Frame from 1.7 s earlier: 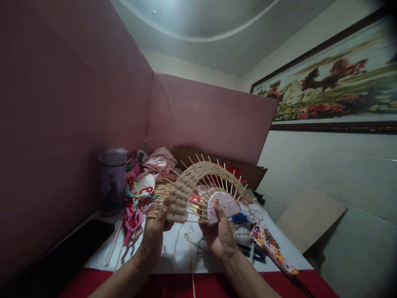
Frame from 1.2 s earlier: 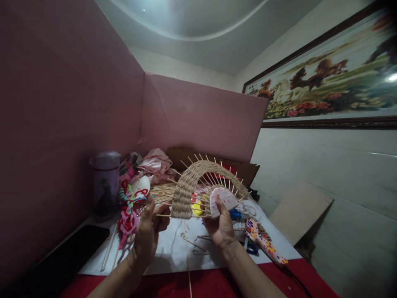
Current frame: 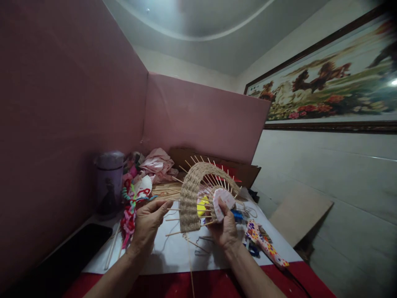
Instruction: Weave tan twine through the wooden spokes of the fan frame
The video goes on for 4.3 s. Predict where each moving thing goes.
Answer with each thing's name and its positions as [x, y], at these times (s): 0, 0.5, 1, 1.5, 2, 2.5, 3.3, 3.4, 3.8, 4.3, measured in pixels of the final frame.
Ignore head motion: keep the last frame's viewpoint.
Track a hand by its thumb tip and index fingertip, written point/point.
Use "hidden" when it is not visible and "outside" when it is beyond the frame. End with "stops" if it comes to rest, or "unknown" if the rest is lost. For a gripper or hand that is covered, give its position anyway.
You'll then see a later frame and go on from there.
woven twine fan frame with wooden spokes: [207, 185] [202, 188] [200, 190] [200, 193] [200, 193] [199, 195] [199, 195] [199, 195] [196, 201] [193, 206]
left hand: [172, 203]/[171, 203] [172, 203]/[172, 203] [164, 203]/[169, 203] [166, 204]/[168, 206] [168, 206]/[169, 208] [173, 208]/[171, 209] [175, 211]/[175, 211] [174, 209]/[174, 209] [165, 200]/[161, 204] [165, 198]/[160, 206]
right hand: [216, 200]/[215, 200] [213, 200]/[211, 203] [213, 200]/[211, 201] [213, 200]/[210, 203] [213, 200]/[211, 200] [213, 203]/[210, 201] [217, 204]/[212, 203] [217, 204]/[213, 204] [214, 208]/[210, 206] [213, 211]/[209, 211]

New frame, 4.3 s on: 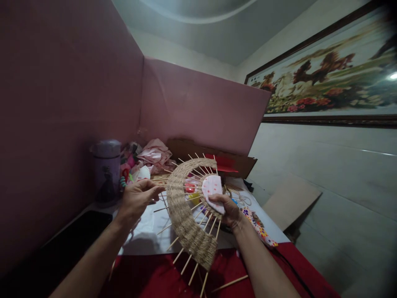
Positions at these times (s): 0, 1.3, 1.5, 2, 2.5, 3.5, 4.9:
woven twine fan frame with wooden spokes: [190, 194] [198, 192] [201, 189] [201, 187] [201, 188] [203, 187] [195, 196]
left hand: [163, 186]/[158, 193] [166, 173]/[161, 172] [168, 170]/[164, 170] [174, 185]/[179, 184] [167, 189]/[179, 186] [171, 195]/[182, 190] [167, 183]/[166, 184]
right hand: [210, 198]/[205, 198] [217, 194]/[208, 193] [219, 192]/[210, 192] [221, 193]/[212, 193] [220, 194]/[211, 192] [222, 193]/[212, 191] [216, 201]/[210, 202]

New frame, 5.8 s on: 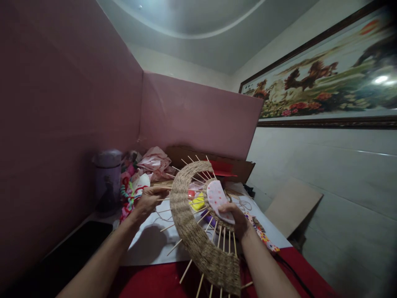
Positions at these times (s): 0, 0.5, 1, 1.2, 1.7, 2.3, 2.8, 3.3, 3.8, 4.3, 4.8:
woven twine fan frame with wooden spokes: [195, 205] [194, 208] [191, 212] [191, 211] [189, 213] [189, 214] [190, 214] [193, 211] [196, 206] stops
left hand: [171, 194]/[172, 191] [166, 190]/[167, 189] [163, 188]/[164, 189] [162, 186]/[163, 187] [163, 188]/[162, 188] [163, 186]/[162, 188] [161, 182]/[159, 184] [154, 179]/[153, 182] [161, 185]/[161, 181] [174, 196]/[175, 193] [176, 195]/[172, 194]

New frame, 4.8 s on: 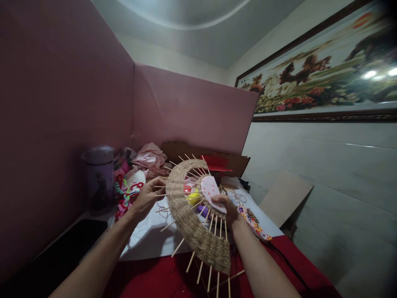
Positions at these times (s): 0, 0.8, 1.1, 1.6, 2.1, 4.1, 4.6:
woven twine fan frame with wooden spokes: [190, 200] [190, 199] [190, 199] [193, 197] [197, 191] [195, 179] [210, 167]
left hand: [171, 191]/[167, 190] [166, 184]/[164, 183] [167, 184]/[166, 184] [170, 186]/[171, 178] [171, 189]/[170, 192] [179, 202]/[180, 197] [205, 199]/[208, 201]
right hand: [212, 200]/[205, 200] [211, 198]/[205, 198] [211, 198]/[205, 199] [212, 196]/[205, 195] [214, 191]/[207, 190] [212, 183]/[207, 184] [212, 184]/[199, 190]

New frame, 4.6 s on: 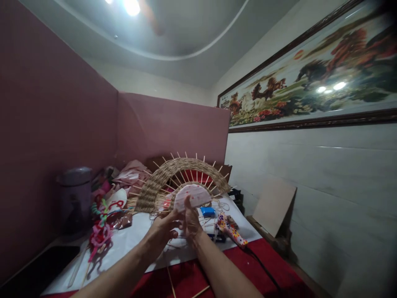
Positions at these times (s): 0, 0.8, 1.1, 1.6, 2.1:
woven twine fan frame with wooden spokes: [185, 179] [166, 178] [164, 202] [160, 210] [159, 210]
left hand: [179, 210]/[184, 212] [158, 188]/[160, 188] [145, 197]/[145, 194] [142, 206]/[143, 205] [140, 207]/[141, 206]
right hand: [186, 195]/[176, 202] [168, 208]/[169, 208] unknown

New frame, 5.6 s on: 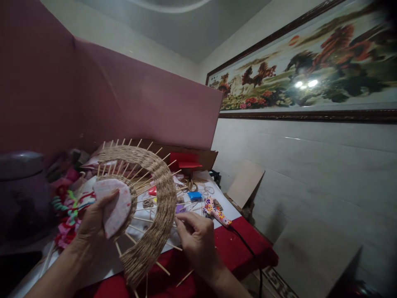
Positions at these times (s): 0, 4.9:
right hand: [178, 220]/[172, 219] [168, 257]/[158, 250]

